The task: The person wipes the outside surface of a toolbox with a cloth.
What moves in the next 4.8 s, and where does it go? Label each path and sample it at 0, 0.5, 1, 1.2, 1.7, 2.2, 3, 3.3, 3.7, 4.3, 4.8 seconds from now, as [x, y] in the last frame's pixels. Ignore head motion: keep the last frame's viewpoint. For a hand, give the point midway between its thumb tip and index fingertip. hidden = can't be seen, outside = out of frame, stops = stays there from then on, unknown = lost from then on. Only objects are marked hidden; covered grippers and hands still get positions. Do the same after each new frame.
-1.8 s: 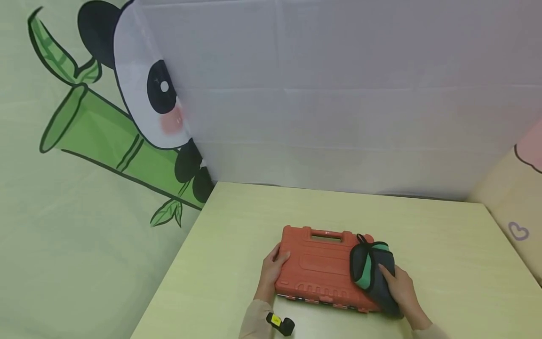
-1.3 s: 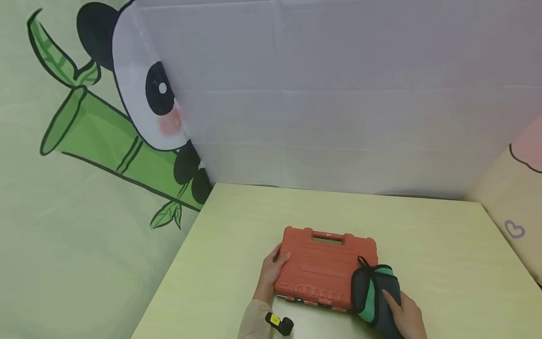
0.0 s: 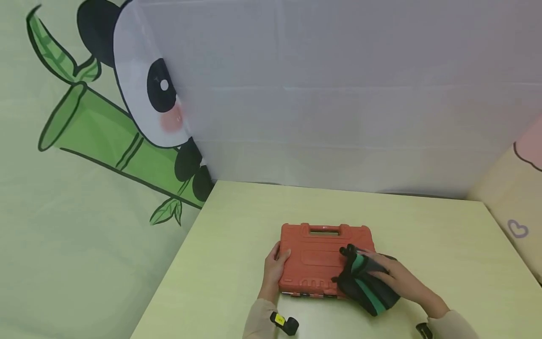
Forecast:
dark gray and green cloth: [368, 281] [368, 288] [328, 287] [314, 287] [333, 294] [372, 302] [311, 286] [327, 285] [384, 288] [357, 288] [311, 285]
right hand: [354, 262] [344, 286] [304, 287] [290, 284] [311, 293] [351, 297] [287, 283] [303, 281] [359, 283] [331, 283] [285, 279]

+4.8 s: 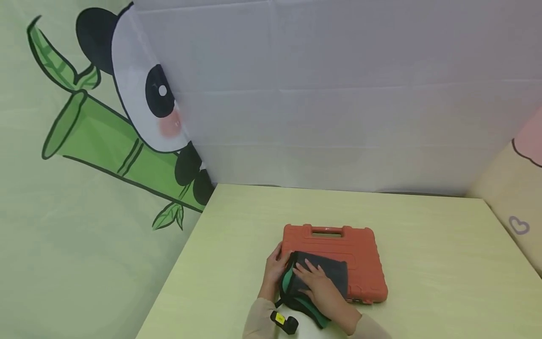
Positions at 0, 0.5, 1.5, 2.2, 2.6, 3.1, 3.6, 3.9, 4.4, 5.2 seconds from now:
dark gray and green cloth: [314, 284] [348, 288] [323, 284] [340, 290] [379, 293] [351, 288] [316, 288] [331, 290] [381, 294] [319, 293]
right hand: [289, 279] [323, 284] [298, 282] [315, 285] [354, 290] [322, 286] [291, 285] [306, 287] [354, 291] [295, 290]

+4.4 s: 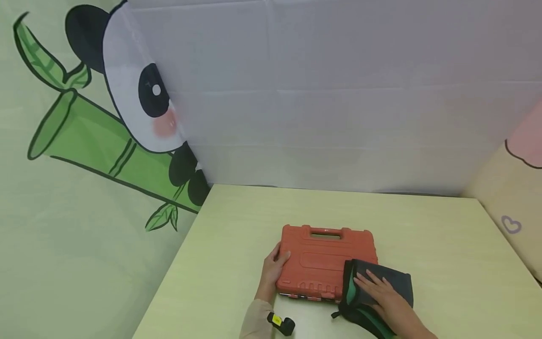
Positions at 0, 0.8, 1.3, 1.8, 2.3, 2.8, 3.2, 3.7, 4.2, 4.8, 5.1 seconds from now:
dark gray and green cloth: [376, 294] [314, 293] [327, 301] [364, 306] [318, 299] [315, 294] [355, 256] [346, 247] [311, 234] [311, 241] [355, 246]
red plastic toolbox: [329, 265] [327, 268] [323, 273] [321, 273] [320, 274] [325, 273] [328, 275] [330, 272] [329, 273] [328, 276] [327, 278]
right hand: [349, 291] [291, 290] [301, 296] [337, 301] [291, 294] [291, 285] [332, 245] [325, 230] [296, 219] [296, 225] [333, 231]

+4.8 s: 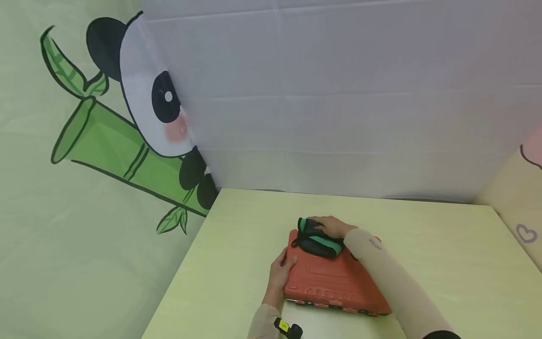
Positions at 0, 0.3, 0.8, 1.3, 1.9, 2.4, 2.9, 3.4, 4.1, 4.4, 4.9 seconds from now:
dark gray and green cloth: [319, 238] [362, 242] [349, 243] [306, 241] [359, 246] [347, 244] [310, 240] [350, 242] [345, 242] [313, 240] [329, 242]
right hand: [303, 223] [340, 228] [328, 233] [289, 229] [336, 234] [326, 232] [293, 229] [329, 230] [324, 230] [295, 228] [308, 230]

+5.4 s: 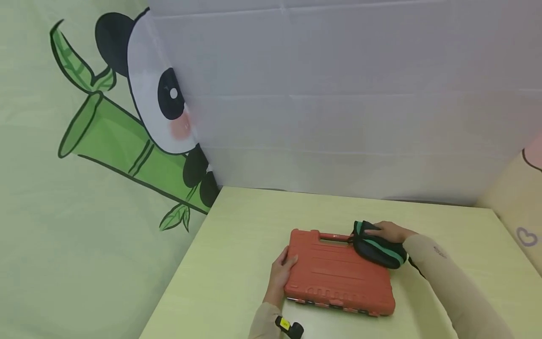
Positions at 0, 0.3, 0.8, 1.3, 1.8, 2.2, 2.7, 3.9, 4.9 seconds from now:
dark gray and green cloth: [379, 246] [365, 242] [319, 237] [318, 239] [368, 243] [357, 243] [325, 237] [325, 262] [321, 268]
right hand: [355, 232] [344, 228] [302, 226] [300, 230] [348, 230] [336, 229] [305, 225] [299, 256] [363, 249]

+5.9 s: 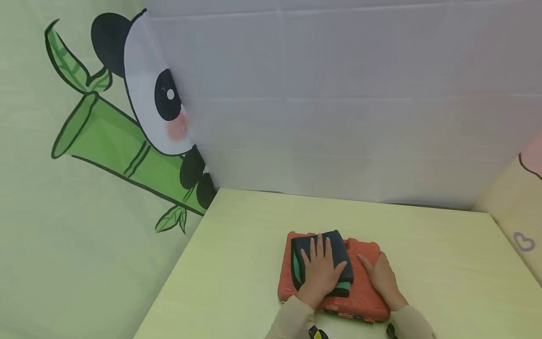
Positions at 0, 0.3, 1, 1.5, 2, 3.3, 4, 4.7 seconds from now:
dark gray and green cloth: [321, 264] [321, 264] [294, 265] [289, 265] [293, 252] [290, 282] [293, 244] [291, 291]
left hand: [324, 247] [330, 253] [293, 257] [283, 246] [282, 235] [278, 259] [280, 226] [279, 267]

